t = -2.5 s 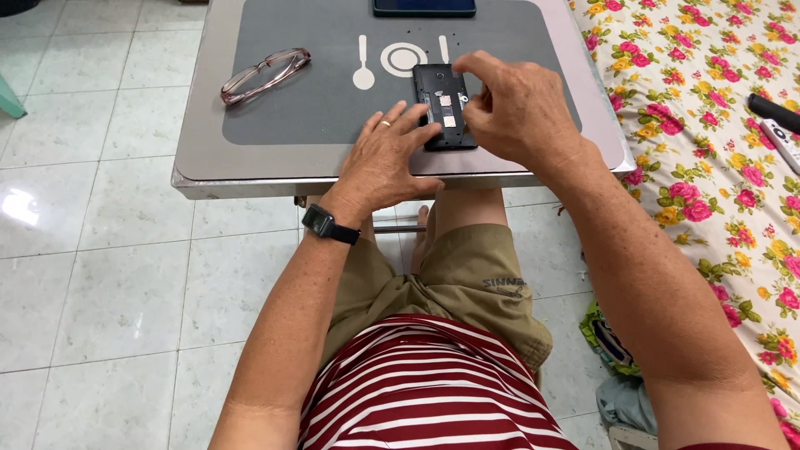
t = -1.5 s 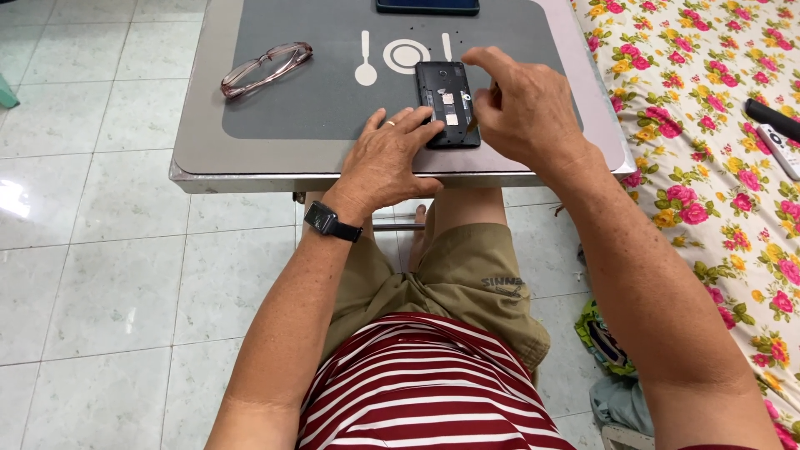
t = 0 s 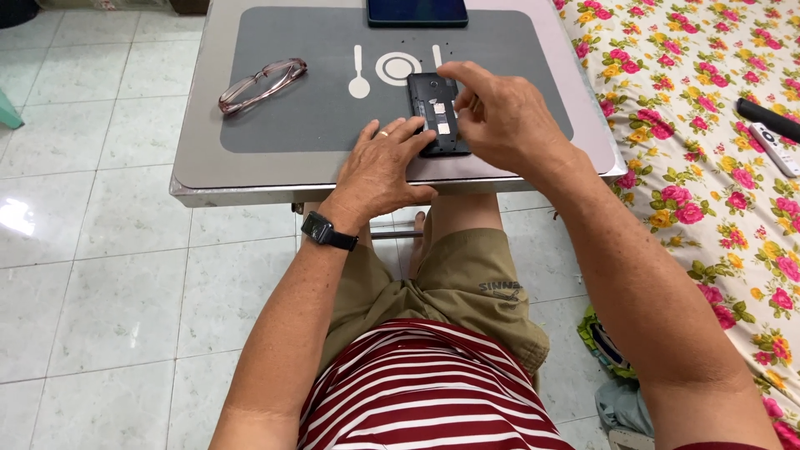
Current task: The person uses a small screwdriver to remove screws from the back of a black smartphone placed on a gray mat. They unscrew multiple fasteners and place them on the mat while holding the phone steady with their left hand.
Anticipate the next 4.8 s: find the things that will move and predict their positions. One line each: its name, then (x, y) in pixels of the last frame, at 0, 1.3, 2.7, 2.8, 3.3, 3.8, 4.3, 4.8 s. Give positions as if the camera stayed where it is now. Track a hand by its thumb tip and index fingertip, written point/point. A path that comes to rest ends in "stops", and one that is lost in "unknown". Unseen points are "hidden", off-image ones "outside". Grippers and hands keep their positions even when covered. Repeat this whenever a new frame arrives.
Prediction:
small brass-colored screwdriver: (470, 110) (465, 131) (468, 124) (471, 116) (469, 119) (457, 129) (455, 125) (458, 114)
left hand: (432, 196)/(434, 136) (431, 197)/(434, 136) (421, 130)/(428, 107) (418, 111)/(419, 106) (432, 115)/(430, 90) (430, 118)/(420, 106) (431, 121)/(422, 91) (431, 125)/(406, 92)
right hand: (472, 110)/(440, 73) (468, 90)/(467, 93) (477, 101)/(452, 83) (480, 111)/(448, 81) (486, 111)/(462, 105) (491, 121)/(459, 114) (470, 134)/(456, 112) (475, 117)/(455, 114)

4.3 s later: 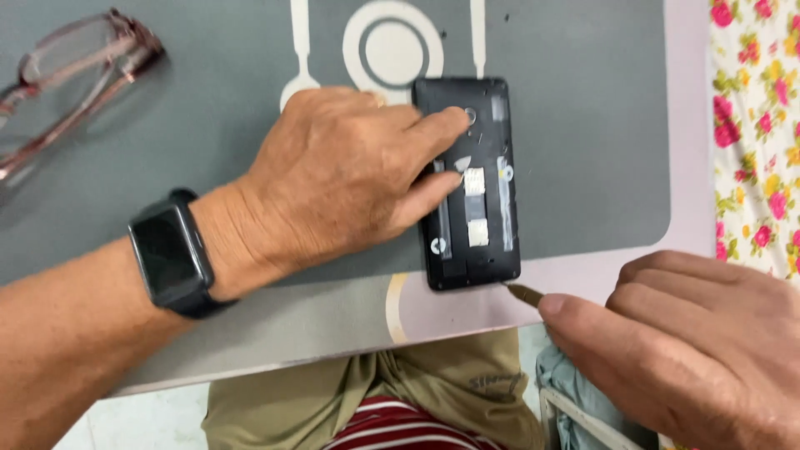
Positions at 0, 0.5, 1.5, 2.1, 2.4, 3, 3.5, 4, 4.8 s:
small brass-colored screwdriver: (529, 296) (547, 293) hidden (518, 287) (522, 280) (537, 302) (549, 303) (547, 292) (544, 294)
left hand: (452, 178)/(446, 120) (452, 181)/(409, 101) (466, 209)/(441, 174) (463, 208)/(432, 178) (451, 206)/(445, 170) (448, 203)/(410, 195) (447, 204)/(416, 193) (444, 201)/(432, 176) (465, 189)/(464, 168)
right hand: (554, 318)/(543, 286) (584, 314)/(543, 300) (569, 311)/(509, 291) (559, 305)/(537, 275) (559, 312)/(532, 269) (614, 308)/(559, 292) (598, 291)/(580, 282) (566, 300)/(585, 287) (575, 328)/(574, 325)

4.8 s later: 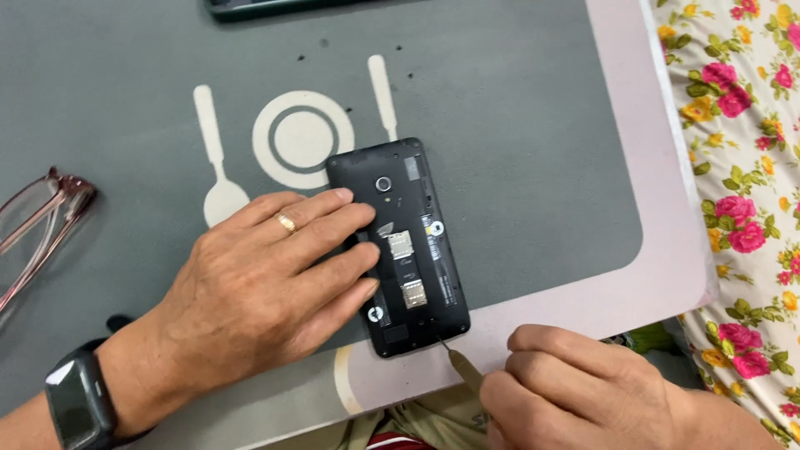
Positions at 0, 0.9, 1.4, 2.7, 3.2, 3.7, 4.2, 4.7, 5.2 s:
small brass-colored screwdriver: (468, 370) (444, 392) (443, 397) (449, 382) (437, 390) (432, 384) (427, 379) (419, 387) (469, 392)
left hand: (376, 272)/(368, 254) (350, 280)/(356, 251) (361, 282)/(344, 272) (339, 266)/(334, 277) (337, 269)/(333, 276) (327, 268)/(338, 272) (362, 274)/(336, 273) (323, 215)/(286, 248) (363, 243)/(271, 261)
right hand: (494, 410)/(502, 400) (471, 397)/(472, 397) (479, 403)/(442, 380) (481, 338)/(469, 356) (490, 399)/(435, 380) (485, 445)/(418, 427) (465, 400)/(437, 374) (451, 394)/(426, 386) (452, 380)/(456, 351)

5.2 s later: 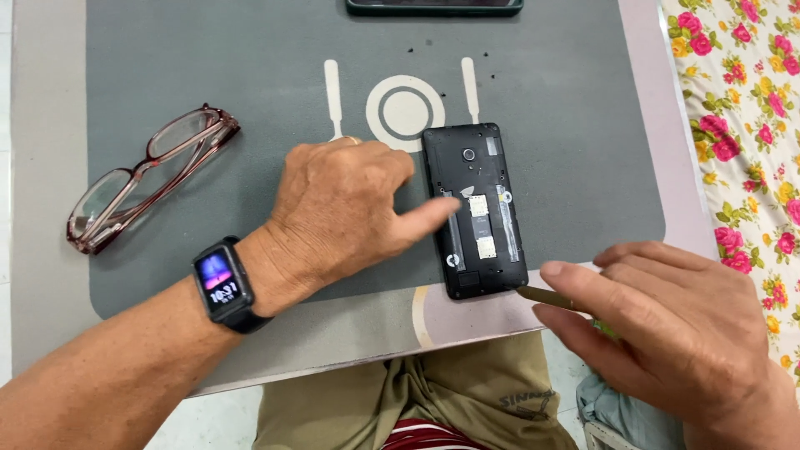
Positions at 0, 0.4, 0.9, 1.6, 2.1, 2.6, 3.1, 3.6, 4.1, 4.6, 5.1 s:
small brass-colored screwdriver: (560, 301) (521, 291) (520, 284) hidden hidden (547, 307) (556, 315) (540, 311) (525, 296) (530, 294) (521, 297)
left hand: (450, 201)/(374, 205) (460, 222)/(386, 203) (453, 227)/(374, 213) (446, 218)/(372, 203) (440, 219)/(363, 204) (449, 220)/(370, 208) (451, 235)/(375, 203) (456, 236)/(378, 211) (444, 233)/(371, 211) (442, 229)/(374, 206) (450, 235)/(378, 205)
right hand: (540, 298)/(555, 264) (561, 288)/(531, 270) (555, 289)/(537, 287) unknown

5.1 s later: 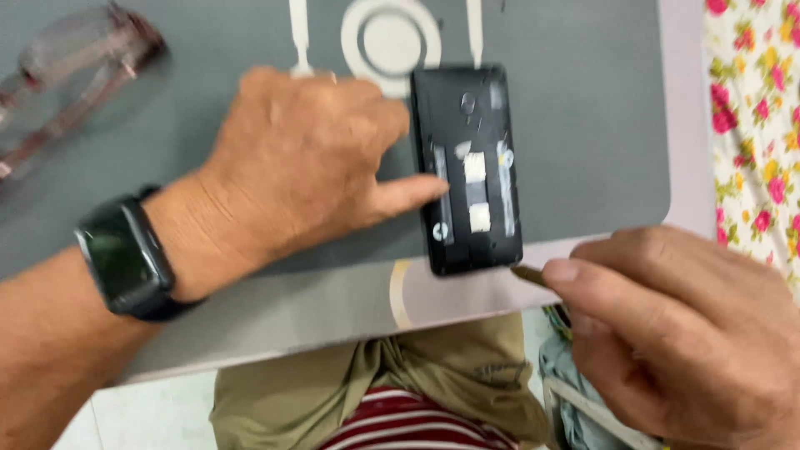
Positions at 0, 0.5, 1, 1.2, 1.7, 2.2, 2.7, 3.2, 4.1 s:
small brass-colored screwdriver: (534, 276) (543, 289) (545, 293) (543, 292) (542, 293) (547, 292) (541, 291) (562, 298) (549, 294)
left hand: (442, 194)/(357, 152) (440, 199)/(359, 153) (440, 201)/(365, 153) (440, 201)/(365, 155) (438, 198)/(362, 153) (442, 198)/(363, 146) (452, 207)/(364, 153) stops
right hand: (588, 289)/(553, 260) (583, 273)/(571, 256) (593, 278)/(572, 262) (572, 279)/(579, 270) (576, 278)/(576, 271) (597, 279)/(571, 260) (568, 278)/(574, 265) (560, 300)/(584, 268) (584, 289)/(588, 274)

